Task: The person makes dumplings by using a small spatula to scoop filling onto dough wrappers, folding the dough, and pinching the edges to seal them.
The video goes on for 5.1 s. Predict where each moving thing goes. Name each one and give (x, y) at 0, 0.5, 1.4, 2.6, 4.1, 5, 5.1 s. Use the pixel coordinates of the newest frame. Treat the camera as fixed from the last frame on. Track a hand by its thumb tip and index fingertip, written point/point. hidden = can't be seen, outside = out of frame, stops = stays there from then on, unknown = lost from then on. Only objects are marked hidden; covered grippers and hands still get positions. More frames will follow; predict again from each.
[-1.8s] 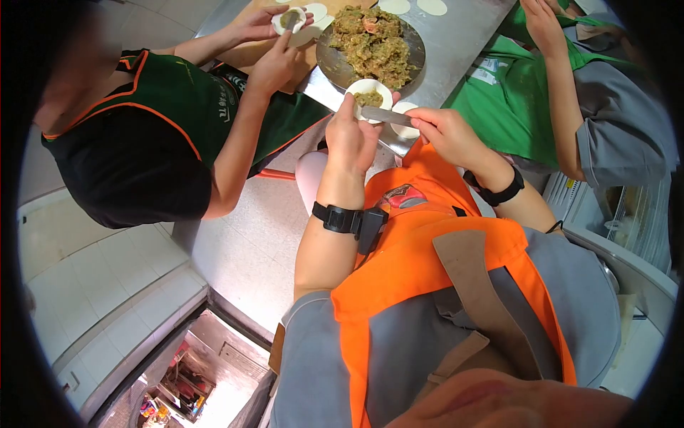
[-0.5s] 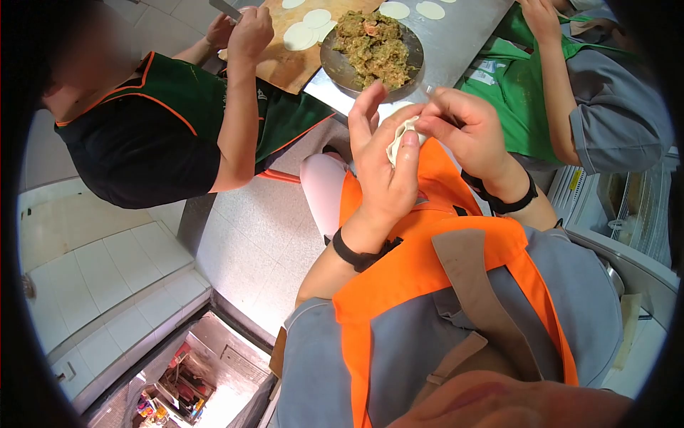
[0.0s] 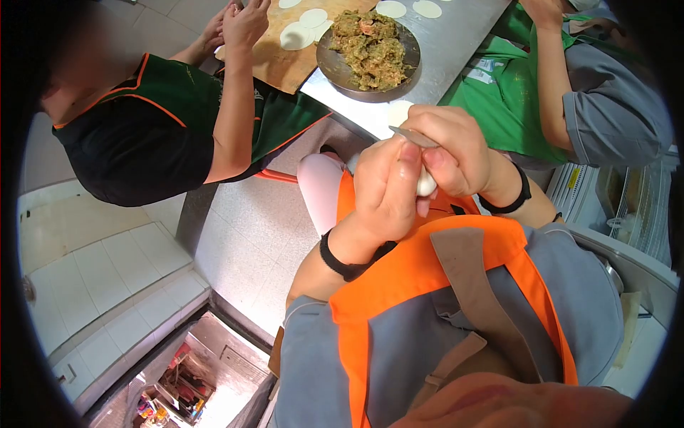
small metal spatula: (415, 137) (425, 100) (439, 60) hidden (386, 84) (366, 98) (364, 107)
round dumpling wrapper: (424, 180) (413, 154) (409, 105) outside hidden hidden hidden
round dumpling wrapper: (400, 111) (400, 111) hidden (395, 107) (387, 128) (351, 103) (353, 106)
left hand: (414, 152)/(433, 167) (398, 125)/(405, 92) (394, 98)/(397, 98) (393, 112)/(382, 98) (374, 119)/(387, 116) (330, 95)/(354, 87) (331, 97)/(354, 90)
right hand: (420, 158)/(407, 142) (411, 135)/(407, 132) (418, 95)/(413, 100) outside (405, 104)/(406, 102) (397, 116)/(383, 102) (395, 121)/(382, 109)

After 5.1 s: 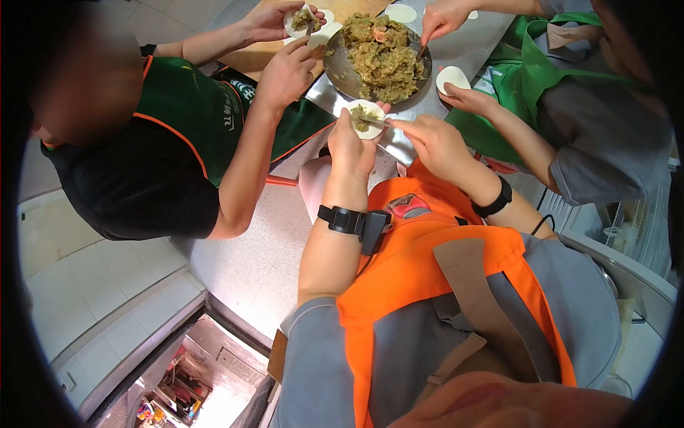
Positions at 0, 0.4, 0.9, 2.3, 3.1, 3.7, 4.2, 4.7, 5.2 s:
small metal spatula: (379, 122) (400, 106) (405, 132) (478, 155) (468, 120) (445, 71) (429, 38) (419, 22) (414, 12)
round dumpling wrapper: (366, 119) (390, 116) (373, 114) (454, 170) (443, 180) (433, 121) outside hidden hidden
round dumpling wrapper: (400, 13) (400, 13) (400, 13) (400, 13) (400, 13) (400, 13) (400, 13) (400, 13) (412, 22)
left hand: (343, 109)/(366, 101) (369, 97)/(386, 100) (353, 104)/(379, 98) (447, 157)/(460, 156) (433, 148)/(447, 125) (421, 115)/(417, 117) (359, 99)/(360, 89) (335, 114)/(339, 112) (382, 126)/(387, 128)
right hand: (410, 138)/(397, 125) (419, 112)/(408, 107) (433, 139)/(429, 142) (457, 155)/(462, 150) (457, 159)/(443, 162) (441, 107)/(436, 115) outside outside (415, 17)/(423, 17)

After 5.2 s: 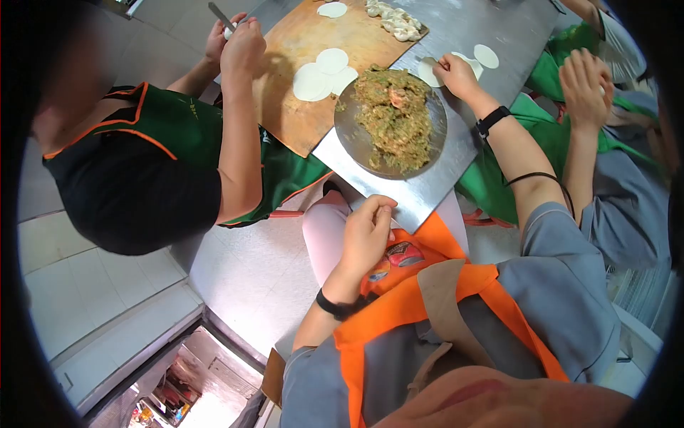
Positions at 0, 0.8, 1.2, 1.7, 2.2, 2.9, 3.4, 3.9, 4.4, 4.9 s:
small metal spatula: (433, 62) (426, 171) (408, 198) (403, 197) (409, 227) (460, 244) (485, 276) (421, 310) (481, 262) (435, 169)
round dumpling wrapper: (430, 73) (391, 193) (402, 187) (395, 190) (402, 218) (410, 270) (434, 303) (427, 330) (430, 278) (424, 210)
left hand: (389, 207)/(394, 208) (387, 184)/(399, 184) (380, 173)/(399, 170) (376, 178)/(393, 174) (382, 213)/(407, 204) (430, 294)/(429, 269) (429, 311)/(456, 304) (418, 326)/(436, 319) (430, 300)/(425, 276) (407, 228)/(409, 215)
right hand: (434, 68)/(442, 68) (452, 183)/(443, 173) (439, 210)/(428, 201) (431, 207)/(418, 200) (430, 235)/(426, 230) (438, 273)/(437, 263) (439, 311)/(446, 295) (425, 328)/(424, 309) (444, 286)/(440, 277) (430, 205)/(429, 202)

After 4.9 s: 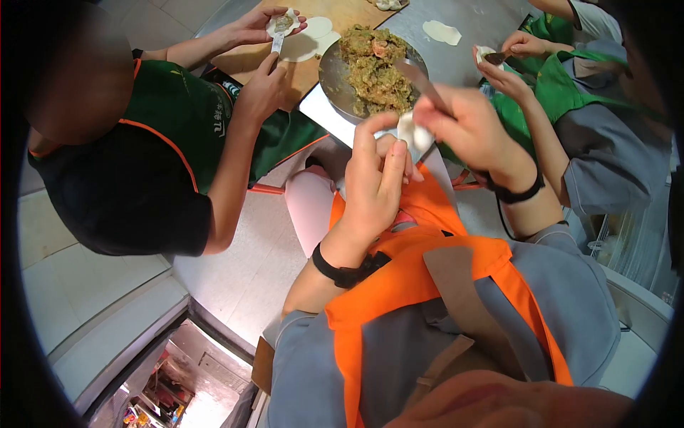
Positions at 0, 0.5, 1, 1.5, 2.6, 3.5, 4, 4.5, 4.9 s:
small metal spatula: (422, 83) (434, 86) (440, 88) (444, 89) (442, 122) (423, 138) (433, 118) (419, 115) (399, 119)
round dumpling wrapper: (415, 132) outside hidden hidden hidden hidden hidden hidden hidden
round dumpling wrapper: (448, 35) (452, 39) (455, 41) (445, 107) (399, 174) (399, 174) (397, 187) (376, 165) (391, 130)
left hand: (399, 141)/(399, 130) (346, 137)/(350, 135) (353, 145)/(357, 143) (402, 184)/(406, 185) (394, 166)/(398, 159) (396, 170)/(399, 171) (402, 182)/(411, 172) (372, 155)/(384, 152) (371, 112)/(389, 110)
right hand: (421, 117)/(419, 118) outside (436, 17)/(443, 18) (444, 96)/(445, 92) (430, 164)/(426, 166) (417, 172)/(413, 169) (446, 133)/(443, 124) (438, 127)/(429, 117) (425, 126)/(414, 120)

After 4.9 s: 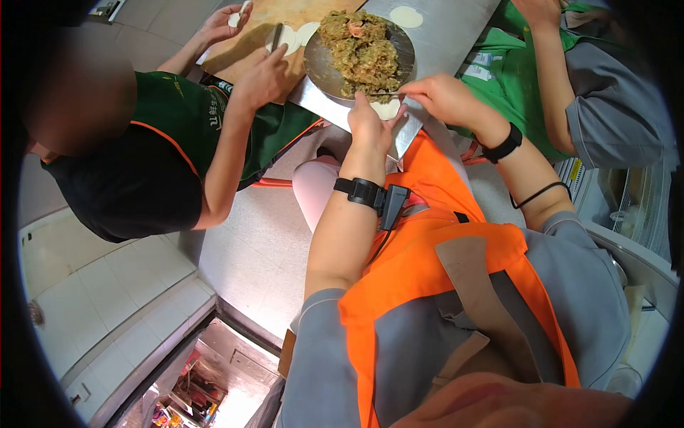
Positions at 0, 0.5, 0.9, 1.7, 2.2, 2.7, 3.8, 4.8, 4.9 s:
small metal spatula: (385, 94) (384, 98) (382, 112) (378, 148) (416, 90) (431, 150) (416, 131) hidden hidden
round dumpling wrapper: (385, 108) (378, 111) (362, 117) (372, 128) (380, 157) (401, 171) (395, 183) outside outside
left hand: (357, 92)/(376, 87) (354, 93)/(371, 89) (340, 109)/(360, 99) (340, 124)/(370, 112) (398, 154)/(387, 140) (387, 163)/(394, 137) (396, 174)/(388, 126) (323, 131)/(329, 122) (316, 130)/(322, 124)
right hand: (412, 97)/(401, 92) (409, 98)/(394, 91) (413, 123)/(401, 118) (406, 137)/(400, 128) (401, 136)/(397, 129) (407, 157)/(406, 146) (402, 168)/(399, 166) outside outside

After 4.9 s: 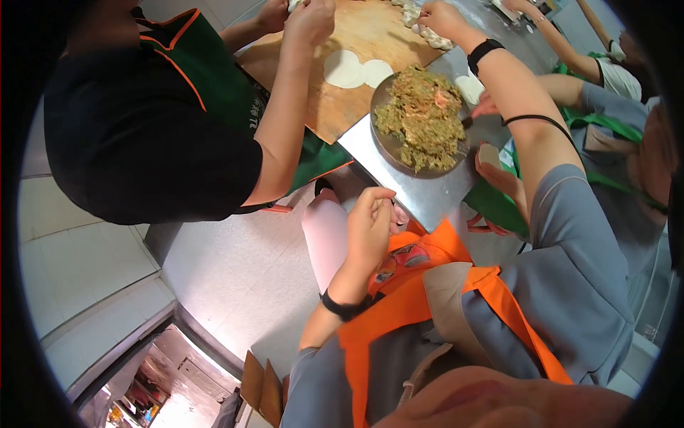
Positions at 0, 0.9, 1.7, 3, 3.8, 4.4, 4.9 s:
small metal spatula: hidden (507, 149) (467, 84) (470, 196) (446, 209) (456, 162) (442, 175)
round dumpling wrapper: hidden hidden hidden (432, 196) (437, 215) (421, 226) (425, 186)
small stack of dumpling wrappers: hidden (511, 121) (478, 90) (474, 216) (486, 238) stops
left hand: (387, 200)/(394, 194) (438, 248)/(440, 239) (435, 249)/(438, 247) (423, 191)/(415, 181) (434, 212)/(439, 208) (420, 228)/(428, 211) (412, 169)/(426, 168)
right hand: (420, 18)/(425, 18) (499, 197)/(499, 192) (470, 99)/(477, 97) (462, 196)/(467, 196) (444, 219)/(445, 206) (478, 177)/(471, 166) (462, 186)/(452, 174)

